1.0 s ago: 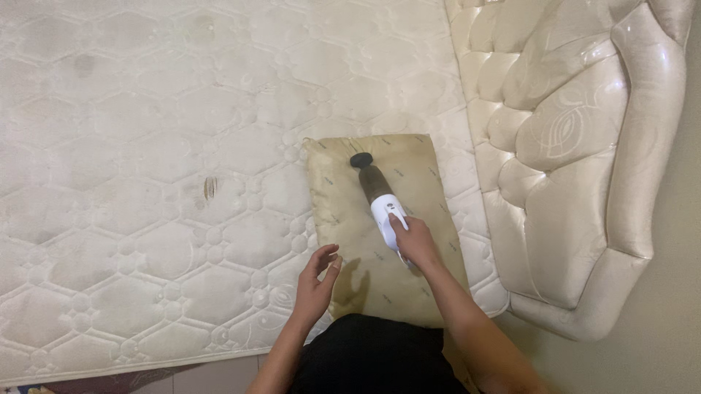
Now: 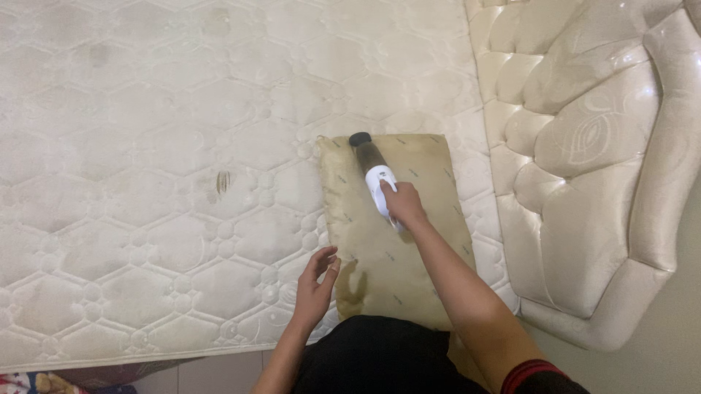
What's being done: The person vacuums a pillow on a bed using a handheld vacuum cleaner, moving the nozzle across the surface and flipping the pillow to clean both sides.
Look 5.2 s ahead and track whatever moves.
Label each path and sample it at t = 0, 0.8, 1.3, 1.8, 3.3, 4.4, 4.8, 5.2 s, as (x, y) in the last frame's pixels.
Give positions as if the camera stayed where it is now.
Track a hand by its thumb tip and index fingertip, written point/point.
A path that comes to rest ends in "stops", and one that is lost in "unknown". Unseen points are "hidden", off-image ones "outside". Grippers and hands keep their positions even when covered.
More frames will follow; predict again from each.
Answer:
white handheld vacuum cleaner: (379, 178) (378, 186) (390, 211) (384, 203) (378, 195) (366, 182) (355, 169) (358, 173)
left hand: (337, 263)/(335, 249) (335, 262)/(333, 247) (342, 263)/(340, 248) (339, 264)/(336, 248) (328, 263)/(327, 248) (324, 266)/(322, 251) stops
right hand: (382, 182)/(388, 203) (382, 192)/(386, 211) (396, 220)/(398, 236) (390, 212)/(393, 230) (382, 203)/(388, 223) (368, 191)/(377, 204) (356, 172)/(367, 187) (360, 177)/(372, 193)

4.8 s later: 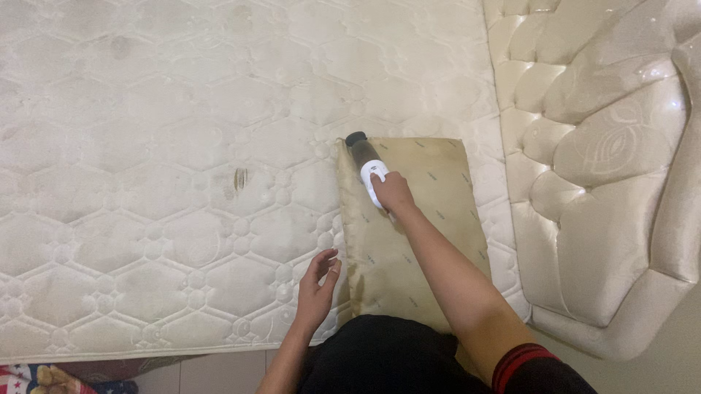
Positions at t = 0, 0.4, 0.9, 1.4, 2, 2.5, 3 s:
white handheld vacuum cleaner: (372, 172) (375, 176) (385, 199) (390, 218) (367, 188) (352, 174) (362, 192)
left hand: (337, 266)/(335, 252) (338, 265)/(335, 251) (341, 265)/(339, 250) (343, 266)/(341, 251) (334, 267)/(333, 252) (324, 268)/(321, 254) (328, 265)/(326, 250)
right hand: (373, 175)/(383, 191) (378, 180)/(388, 197) (390, 208)/(396, 225) (394, 230)/(400, 244) (370, 198)/(380, 210) (352, 178)/(365, 190) (365, 203)/(376, 213)

